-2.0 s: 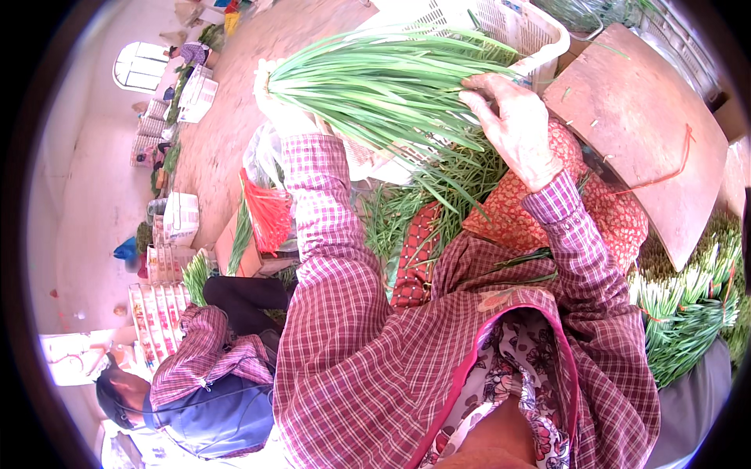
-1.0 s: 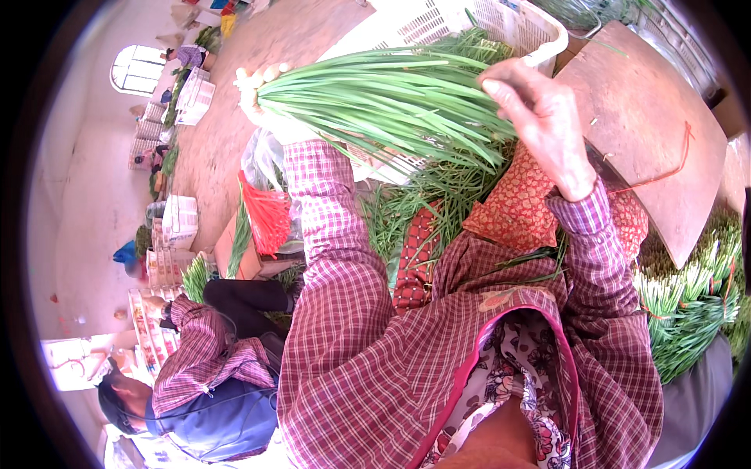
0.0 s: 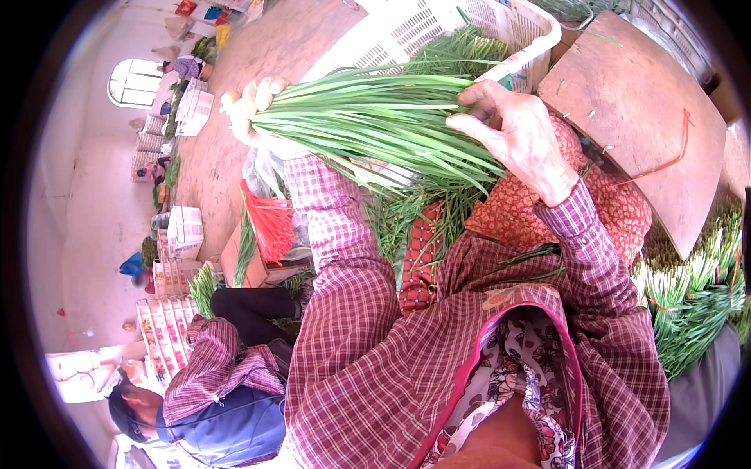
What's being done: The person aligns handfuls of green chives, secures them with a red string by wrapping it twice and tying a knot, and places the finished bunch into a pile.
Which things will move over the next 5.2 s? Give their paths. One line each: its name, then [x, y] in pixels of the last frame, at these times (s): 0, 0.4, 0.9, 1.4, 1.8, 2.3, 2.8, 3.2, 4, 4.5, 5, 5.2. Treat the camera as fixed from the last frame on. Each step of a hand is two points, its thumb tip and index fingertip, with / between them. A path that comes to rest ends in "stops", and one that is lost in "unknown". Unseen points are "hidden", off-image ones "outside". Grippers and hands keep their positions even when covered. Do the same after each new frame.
bunch of green chives: [370, 123] [371, 129] [374, 143] [372, 153] [372, 146] [392, 154] [392, 154] [387, 158] [404, 159] [482, 176] [505, 191] [501, 192]
left hand: [239, 113]/[230, 113] [251, 130]/[233, 131] [233, 159]/[214, 155] [238, 186]/[211, 180] [265, 182]/[247, 177] [314, 208]/[317, 197] [302, 214]/[286, 207] [300, 220]/[283, 215] [323, 222]/[309, 218] [556, 251]/[564, 245] [562, 269]/[558, 266] [561, 271]/[559, 266]
right hand: [459, 117]/[471, 109] [474, 104]/[475, 111] [474, 120]/[474, 113] [457, 131]/[460, 113] [453, 123]/[460, 120] [507, 93]/[504, 84] [471, 96]/[459, 87] [442, 114]/[441, 110] [483, 84]/[486, 84] [534, 100]/[542, 93] [542, 125]/[545, 121] [500, 181]/[494, 171]

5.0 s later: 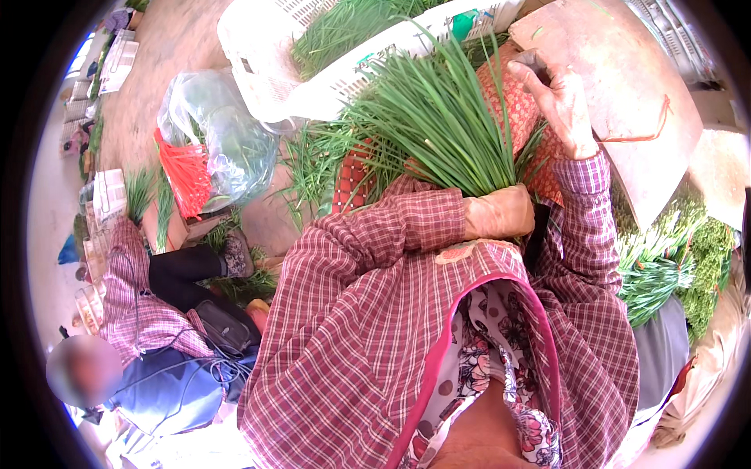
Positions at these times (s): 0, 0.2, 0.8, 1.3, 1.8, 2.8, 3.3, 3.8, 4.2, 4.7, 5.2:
bunch of green chives: [452, 131] [447, 132] [443, 126] [451, 129] [451, 129] [448, 132] outside hidden [682, 129] [677, 101] [677, 101]
white plastic basket: [358, 41] [358, 41] [358, 41] [358, 41] [358, 41] [358, 41] [358, 41] [358, 41] [358, 41] outside [349, 9]
left hand: [512, 219]/[508, 216] [509, 221]/[508, 215] [537, 232]/[548, 220] [512, 222]/[510, 215] [515, 227]/[512, 223] [522, 203]/[525, 201] unknown
right hand: [516, 68]/[517, 65] [460, 121]/[454, 109] [452, 128]/[454, 120] [463, 66]/[460, 50] [461, 42]/[466, 33] [478, 13]/outside [403, 85]/outside unknown

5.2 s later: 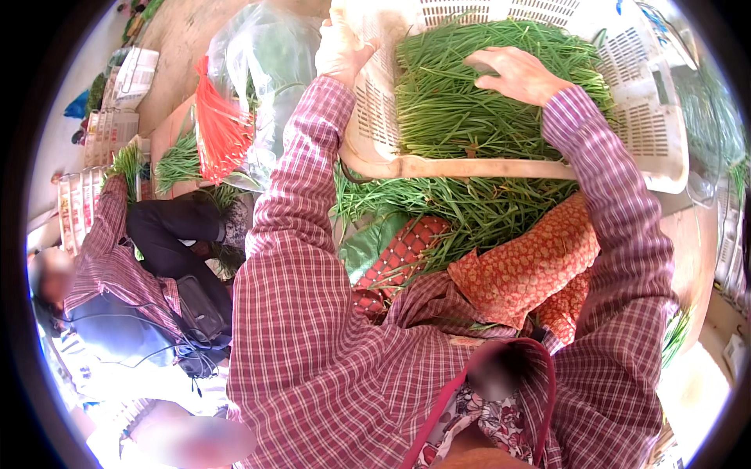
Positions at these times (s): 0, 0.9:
white plastic basket: [505, 91] [484, 98]
right hand: [479, 82]/[472, 59] [450, 150]/[438, 121]

